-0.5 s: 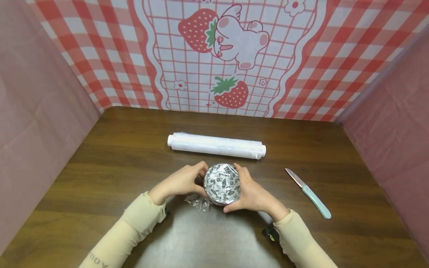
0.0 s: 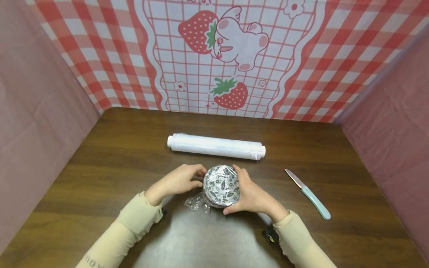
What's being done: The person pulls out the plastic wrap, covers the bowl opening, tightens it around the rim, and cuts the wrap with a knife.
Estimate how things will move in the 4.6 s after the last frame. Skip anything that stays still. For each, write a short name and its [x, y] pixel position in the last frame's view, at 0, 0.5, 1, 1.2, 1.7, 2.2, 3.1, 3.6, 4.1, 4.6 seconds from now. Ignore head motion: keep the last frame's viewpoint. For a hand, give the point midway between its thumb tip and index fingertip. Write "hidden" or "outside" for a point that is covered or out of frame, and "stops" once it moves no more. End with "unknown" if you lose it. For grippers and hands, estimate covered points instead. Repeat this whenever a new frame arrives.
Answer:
left hand: [209, 178] [216, 188] [211, 182] [211, 181] [211, 179] [207, 178] [203, 170] [200, 196] [203, 181] [207, 178]

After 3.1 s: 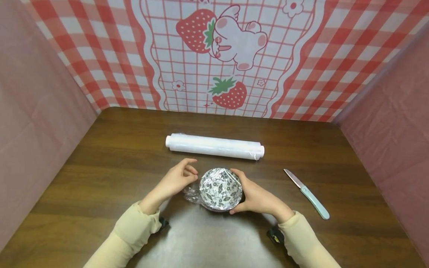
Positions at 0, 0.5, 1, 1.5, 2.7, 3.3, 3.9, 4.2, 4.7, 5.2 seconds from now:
patterned bowl covered in plastic wrap: [221, 189] [221, 189] [220, 191] [219, 192] stops
left hand: [202, 170] [198, 196] [202, 182] [206, 178] [209, 184] [209, 183] [210, 194] [210, 194] [203, 194] [207, 190]

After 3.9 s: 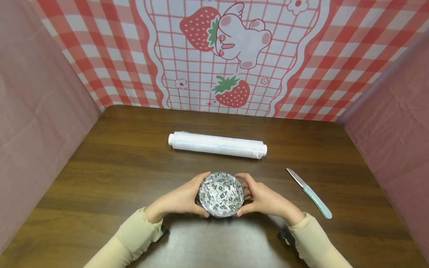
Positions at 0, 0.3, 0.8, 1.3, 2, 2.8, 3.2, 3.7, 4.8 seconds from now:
patterned bowl covered in plastic wrap: [221, 194] [220, 194] [219, 195] [219, 193] [222, 175] stops
left hand: [213, 192] [213, 192] [206, 192] [210, 189] [212, 171] [210, 164] [210, 164] [206, 165] [256, 185]
right hand: [239, 194] [238, 192] [238, 192] [236, 192] [237, 176] [239, 172] [240, 172] [249, 174] [305, 180]

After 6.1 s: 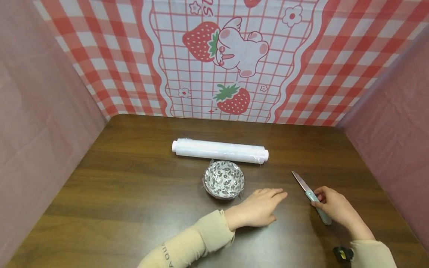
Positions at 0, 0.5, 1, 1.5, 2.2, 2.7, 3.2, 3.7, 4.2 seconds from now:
folding knife with mint green handle: [312, 197] [310, 199] [306, 197] [299, 199] [296, 198] [289, 193] [266, 187] [252, 179] [244, 172]
left hand: [285, 205] [288, 203] [295, 201] [288, 196] [285, 195] [277, 188] [257, 182] [242, 174] [233, 169]
right hand: [315, 198] [313, 201] [310, 198] [306, 199] [301, 201] [289, 195] [275, 190] [262, 179] [256, 174]

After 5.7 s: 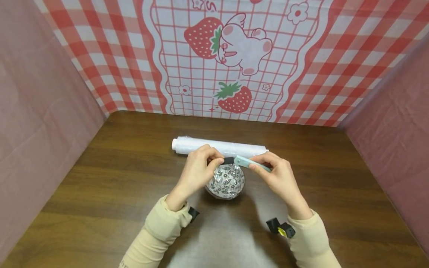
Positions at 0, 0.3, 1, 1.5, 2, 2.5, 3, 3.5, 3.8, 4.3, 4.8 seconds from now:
folding knife with mint green handle: [241, 161] [240, 159] [240, 155] [241, 154] [240, 152] [241, 151] [240, 152] [240, 153] [240, 154] stops
right hand: [253, 164] [252, 161] [251, 159] [251, 158] [250, 156] [249, 157] [247, 157] [245, 158] [245, 159] stops

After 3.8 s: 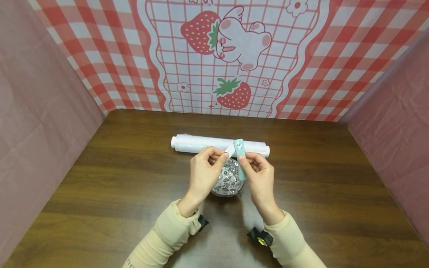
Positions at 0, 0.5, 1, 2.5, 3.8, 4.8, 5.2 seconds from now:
folding knife with mint green handle: [240, 151] [240, 152] [239, 154] [239, 154] [234, 155] [240, 160] [255, 165]
left hand: [230, 154] [232, 156] [233, 158] [236, 156] [232, 156] [232, 158] [221, 154]
right hand: [245, 156] [243, 157] [242, 158] [243, 156] [241, 155] [247, 158] [262, 163]

